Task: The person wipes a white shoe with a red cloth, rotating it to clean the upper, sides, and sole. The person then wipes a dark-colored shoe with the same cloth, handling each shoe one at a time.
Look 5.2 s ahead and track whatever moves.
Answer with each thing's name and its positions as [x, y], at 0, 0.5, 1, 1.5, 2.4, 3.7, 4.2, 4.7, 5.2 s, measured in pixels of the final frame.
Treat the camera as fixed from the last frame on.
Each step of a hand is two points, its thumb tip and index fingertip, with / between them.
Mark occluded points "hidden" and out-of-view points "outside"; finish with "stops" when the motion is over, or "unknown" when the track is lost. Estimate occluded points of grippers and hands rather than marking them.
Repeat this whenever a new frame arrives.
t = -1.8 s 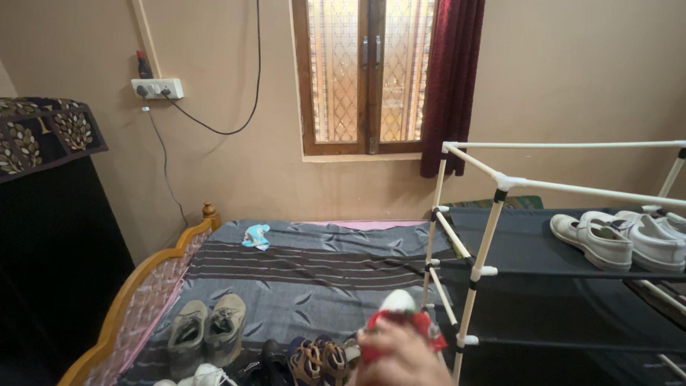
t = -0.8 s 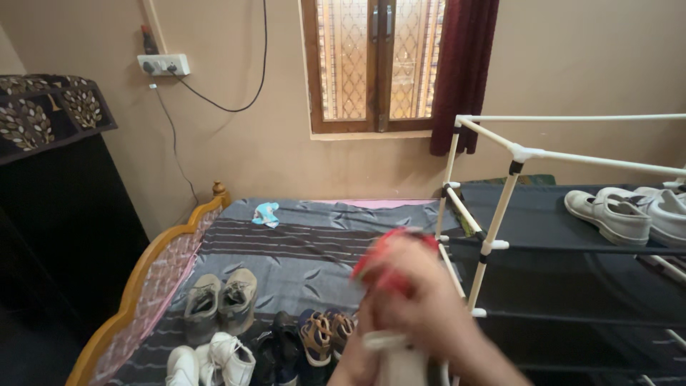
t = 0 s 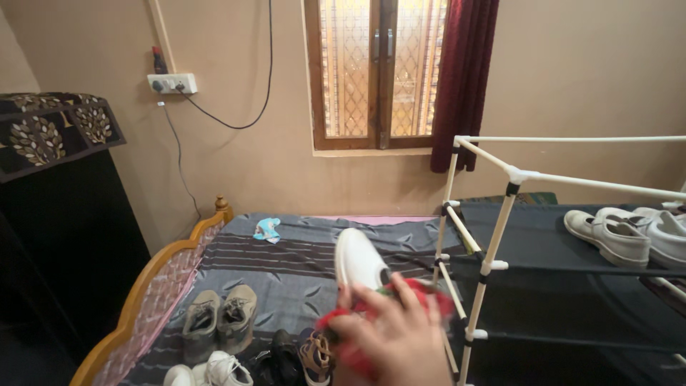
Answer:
white strap shoe: [364, 284] [340, 299] [387, 301] [404, 329] [387, 290] [403, 289] [397, 294] [384, 291] [371, 301]
red patterned cloth: [375, 320] [387, 318] [426, 330] [436, 259] [400, 322] [424, 325] [410, 337] [387, 327] [361, 337]
left hand: [338, 292]/[376, 283] [318, 307]/[340, 290] [315, 299]/[361, 274] [368, 302]/[396, 289] [348, 298]/[372, 286] [354, 297]/[346, 300] [388, 305]/[371, 279] [362, 299]/[375, 282] [372, 299]/[382, 284]
right hand: [403, 298]/[401, 274] [404, 309]/[409, 305] [417, 334]/[420, 315] [434, 247]/[425, 226] [392, 311]/[381, 285] [408, 309]/[411, 287] [411, 331]/[422, 291] [390, 340]/[382, 314] [375, 333]/[365, 316]

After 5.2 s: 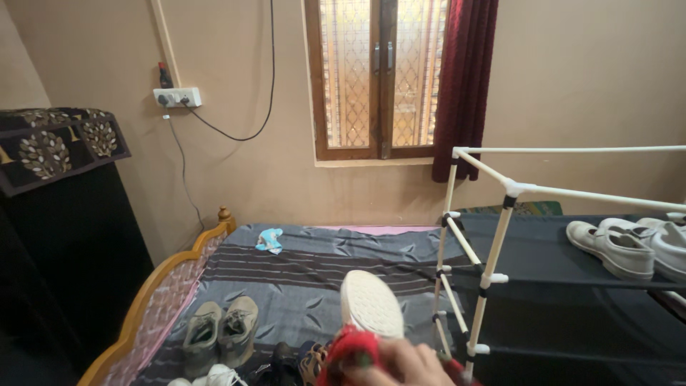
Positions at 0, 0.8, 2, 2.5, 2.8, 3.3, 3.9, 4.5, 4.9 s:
white strap shoe: [372, 320] [367, 315] [344, 269] [353, 322] [308, 305] [317, 335] [349, 286] [359, 306] [359, 323]
red patterned cloth: [359, 359] [372, 356] [374, 265] [350, 237] [304, 352] [276, 294] [304, 260] [356, 224] [309, 250]
left hand: [373, 319]/[384, 302] [358, 324]/[372, 306] [341, 258]/[377, 260] [335, 311]/[365, 310] [304, 309]/[332, 304] [318, 310]/[344, 297] [331, 255]/[369, 247] [320, 273]/[361, 269] [317, 278]/[357, 272]
right hand: [374, 356]/[364, 337] [386, 365]/[389, 338] [389, 279]/[385, 254] [347, 259]/[349, 241] [300, 362]/[301, 347] [285, 295]/[278, 270] [320, 275]/[312, 251] [359, 228]/[347, 208] [324, 258]/[307, 260]

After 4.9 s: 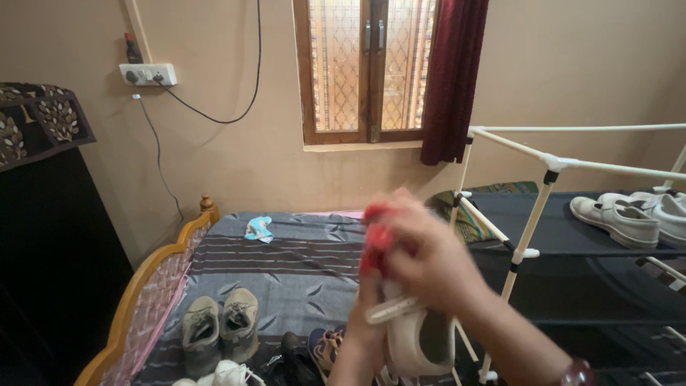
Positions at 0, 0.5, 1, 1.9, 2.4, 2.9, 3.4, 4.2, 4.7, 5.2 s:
white strap shoe: [413, 311] [411, 297] [424, 218] [493, 242] [470, 239] [421, 224] [419, 227] [433, 254] [383, 235] [380, 245]
red patterned cloth: [377, 236] [412, 211] [479, 254] [556, 199] [516, 245] [467, 267] [455, 303] [469, 211] [407, 275] [414, 254]
left hand: [365, 267]/[401, 258] [357, 265]/[399, 259] [370, 203]/[384, 188] [447, 258]/[467, 242] [436, 262]/[461, 250] [396, 260]/[420, 256] [403, 261]/[426, 253] [396, 271]/[425, 259] [360, 272]/[394, 258] [351, 263]/[388, 248]
right hand: [394, 244]/[378, 248] [421, 227]/[423, 197] [472, 255]/[476, 229] [561, 182]/[567, 160] [524, 221]/[527, 208] [486, 256]/[481, 237] [478, 295]/[473, 259] [473, 206]/[468, 188] [422, 260]/[415, 232] [423, 233]/[420, 212]

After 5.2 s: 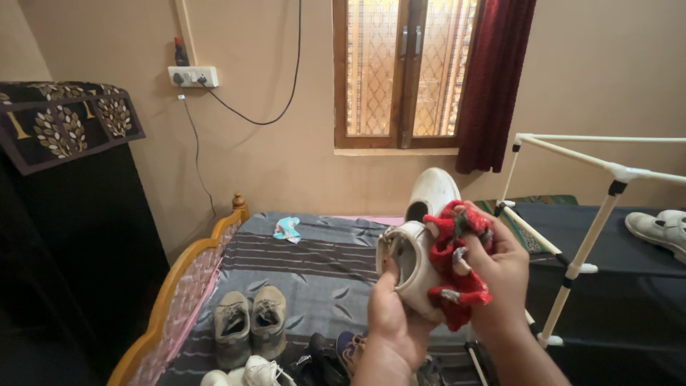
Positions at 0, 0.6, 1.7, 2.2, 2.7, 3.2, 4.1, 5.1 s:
white strap shoe: [419, 244] [423, 244] [453, 238] [464, 248] [491, 235] [493, 237] [468, 243] [433, 236]
red patterned cloth: [457, 255] [463, 259] [478, 221] [480, 188] [505, 164] [515, 174] [513, 173] [435, 198]
left hand: [390, 260]/[427, 248] [392, 261]/[429, 253] [417, 252]/[442, 243] [439, 251]/[444, 231] [465, 247]/[469, 232] [465, 246]/[466, 229] [430, 252]/[438, 236] [406, 244]/[430, 233]
right hand: [467, 234]/[464, 213] [470, 233]/[470, 208] [484, 192]/[470, 194] [470, 174]/[471, 166] [499, 141]/[499, 150] [510, 157]/[506, 160] [506, 152]/[497, 162] [437, 200]/[435, 196]

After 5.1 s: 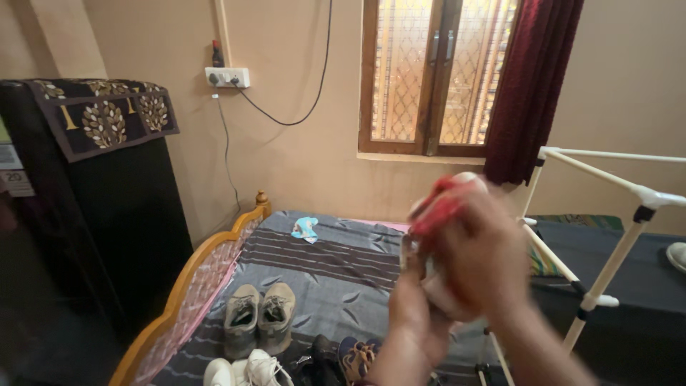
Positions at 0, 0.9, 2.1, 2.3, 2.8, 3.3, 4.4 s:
white strap shoe: [442, 252] [492, 241] [438, 262] [454, 242] [424, 228] [441, 231] [489, 247]
red patterned cloth: [442, 212] [542, 204] [459, 246] [456, 251] [455, 271] [480, 206] [486, 177]
left hand: [412, 258]/[440, 248] [446, 203]/[426, 207] [429, 258]/[430, 246] [429, 260]/[437, 246] [413, 223]/[422, 217] [424, 222]/[465, 216] [473, 224]/[444, 210]
right hand: [443, 215]/[442, 210] [512, 205]/[538, 182] [466, 280]/[445, 260] [451, 271]/[444, 244] [462, 282]/[450, 254] [488, 204]/[474, 186] [480, 185]/[473, 156]

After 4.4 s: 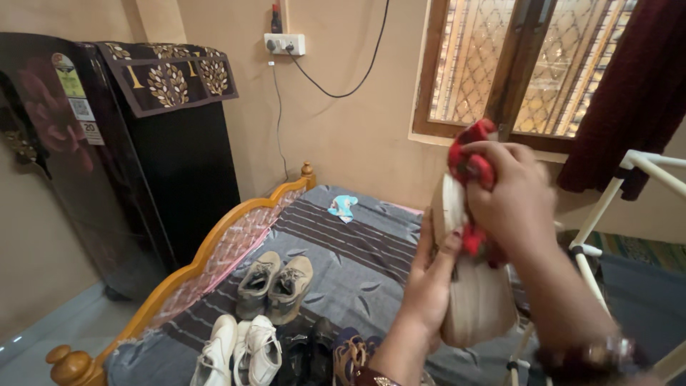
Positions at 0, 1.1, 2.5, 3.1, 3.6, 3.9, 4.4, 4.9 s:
white strap shoe: [469, 263] [371, 242] [401, 308] [422, 298] [405, 312] [400, 289] [406, 218] [437, 209]
red patterned cloth: [475, 177] [373, 261] [417, 255] [447, 207] [404, 223] [443, 244] [455, 226] [486, 195]
left hand: [448, 232]/[432, 209] [352, 242]/[360, 224] [386, 257]/[422, 247] [396, 260]/[411, 234] [373, 264]/[397, 237] [369, 255]/[388, 239] [368, 217]/[389, 203] [437, 202]/[447, 199]
right hand: [465, 186]/[463, 149] [361, 302]/[355, 262] [418, 249]/[420, 231] [438, 209]/[432, 191] [425, 220]/[427, 205] [435, 222]/[433, 204] [450, 209]/[454, 198] [449, 237]/[479, 204]

